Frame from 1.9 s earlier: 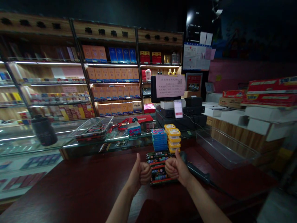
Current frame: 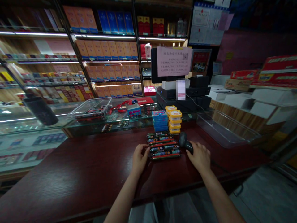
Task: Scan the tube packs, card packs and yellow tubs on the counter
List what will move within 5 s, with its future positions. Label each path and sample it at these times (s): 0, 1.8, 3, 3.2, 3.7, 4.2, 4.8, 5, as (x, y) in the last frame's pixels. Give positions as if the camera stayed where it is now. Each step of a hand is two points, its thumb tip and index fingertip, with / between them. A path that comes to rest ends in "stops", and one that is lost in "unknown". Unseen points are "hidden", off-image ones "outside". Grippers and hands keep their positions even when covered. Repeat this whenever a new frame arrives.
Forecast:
black handheld barcode scanner: (185, 143) hidden (159, 174) (159, 174) (159, 172) stops
black and red tube pack: hidden (142, 141) (125, 145) (121, 140) (120, 135) stops
black and red tube pack: hidden hidden hidden hidden hidden (162, 143) (163, 143) (153, 142)
left hand: (149, 148)/(149, 148) (137, 146)/(137, 144) (114, 148)/(116, 145) (111, 144)/(114, 141) (115, 136)/(117, 134) (146, 145)/(147, 143) (153, 147)/(154, 145) (143, 147)/(144, 145)

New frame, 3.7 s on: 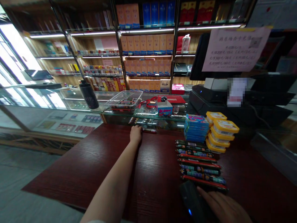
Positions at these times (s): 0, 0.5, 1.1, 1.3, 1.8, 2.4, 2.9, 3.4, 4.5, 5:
black handheld barcode scanner: (194, 199) (193, 198) (194, 197) (194, 198) (193, 181) (192, 179) (191, 200) (191, 204) (191, 199) (192, 198)
black and red tube pack: hidden (198, 157) (201, 158) (188, 153) (170, 146) (171, 147) (158, 140) (147, 136) (146, 130) (146, 130)
left hand: (141, 130)/(144, 128) (176, 153)/(177, 150) (185, 159)/(187, 157) (174, 155)/(175, 152) (161, 152)/(161, 153) (162, 152)/(162, 154) (150, 145)/(148, 143) (140, 140)/(143, 136) (166, 147)/(169, 141) (184, 157)/(186, 156)
right hand: (205, 214)/(199, 190) (207, 208)/(197, 187) (206, 208)/(198, 186) (208, 208)/(199, 186) (194, 197)/(190, 183) (193, 195)/(191, 178) (203, 208)/(195, 189) (205, 210)/(196, 192) (205, 208)/(195, 187) (204, 208)/(197, 187)

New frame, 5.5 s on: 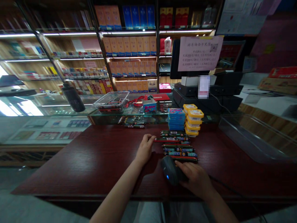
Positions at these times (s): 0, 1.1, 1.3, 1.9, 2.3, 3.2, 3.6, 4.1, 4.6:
black handheld barcode scanner: (172, 170) (170, 164) (169, 162) (170, 171) (171, 171) (173, 169) stops
black and red tube pack: (167, 141) (152, 135) (151, 135) (133, 130) stops
black and red tube pack: hidden hidden hidden hidden hidden (176, 139) (177, 139) (161, 139) (160, 140)
left hand: (152, 144)/(157, 137) (144, 141)/(145, 136) (143, 141)/(144, 136) (127, 135)/(130, 130) (136, 135)/(137, 129) (165, 141)/(165, 139) (166, 139)/(167, 137) (152, 142)/(153, 138) (152, 143)/(152, 139)

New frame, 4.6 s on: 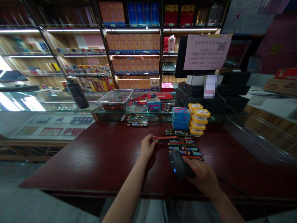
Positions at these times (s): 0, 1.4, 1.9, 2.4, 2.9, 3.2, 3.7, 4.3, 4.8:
black handheld barcode scanner: (179, 165) (176, 156) (176, 166) (177, 165) (176, 164) (177, 165) (177, 165) (178, 163) (180, 150)
black and red tube pack: (165, 138) (161, 133) (142, 129) (139, 128) stops
black and red tube pack: hidden hidden hidden hidden (177, 131) (180, 132) (175, 129) (164, 133) (164, 134)
left hand: (156, 141)/(156, 138) (155, 140)/(155, 136) (135, 132)/(135, 128) (139, 133)/(141, 129) (152, 135)/(155, 131) (170, 136)/(171, 133) (167, 134)/(167, 135) (159, 137)/(161, 139) (159, 137)/(161, 140)
right hand: (188, 172)/(183, 158) (179, 166)/(178, 155) (184, 170)/(179, 158) (184, 169)/(179, 158) (184, 169)/(179, 156) (184, 171)/(181, 157) (184, 172)/(181, 157) (186, 170)/(181, 156) (180, 158)/(180, 153)

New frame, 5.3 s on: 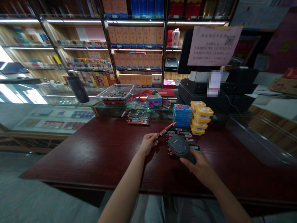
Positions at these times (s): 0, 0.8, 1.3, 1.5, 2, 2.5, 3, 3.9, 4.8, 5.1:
black handheld barcode scanner: (181, 148) (177, 161) (177, 161) (177, 161) (178, 161) (178, 160) (177, 160) (179, 149) (177, 160) (177, 161)
black and red tube pack: (165, 131) (137, 128) stops
black and red tube pack: hidden hidden hidden (178, 133) (178, 133) (180, 133) (179, 132) (162, 128) (162, 129) (156, 133)
left hand: (159, 134)/(160, 136) (131, 125)/(130, 127) (136, 130)/(138, 127) (143, 133)/(142, 127) (164, 136)/(168, 134) (166, 134)/(171, 131) (170, 131)/(167, 131) (157, 134)/(154, 132) (154, 132)/(152, 131) (143, 128)/(142, 129)
right hand: (181, 157)/(180, 150) (184, 167)/(181, 155) (184, 166)/(181, 154) (184, 166)/(181, 155) (185, 167)/(182, 154) (184, 167)/(182, 154) (185, 167)/(182, 154) (178, 158)/(179, 155) (185, 165)/(181, 153) (185, 166)/(181, 154)

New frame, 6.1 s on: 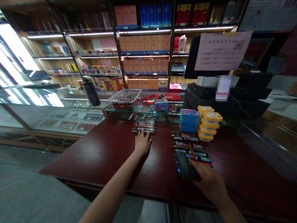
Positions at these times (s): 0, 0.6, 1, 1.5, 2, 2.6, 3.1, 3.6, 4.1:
black handheld barcode scanner: (185, 167) (185, 165) (185, 165) (185, 166) (189, 154) (186, 151) (184, 165) stops
black and red tube pack: (188, 144) (189, 144) (185, 138) (177, 140) (169, 132) (168, 132) (168, 134) (144, 134) (144, 136)
left hand: (151, 140)/(150, 132) (176, 142)/(181, 142) (174, 139)/(176, 135) (167, 136)/(166, 138) (160, 135)/(160, 134) (160, 135)/(159, 133) (159, 133)/(157, 133) (137, 129)/(136, 131) (151, 144)/(151, 136)
right hand: (192, 174)/(189, 160) (192, 173)/(190, 160) (192, 175)/(190, 159) (192, 174)/(190, 160) (189, 164)/(191, 154) (185, 161)/(186, 154) (194, 173)/(189, 160) stops

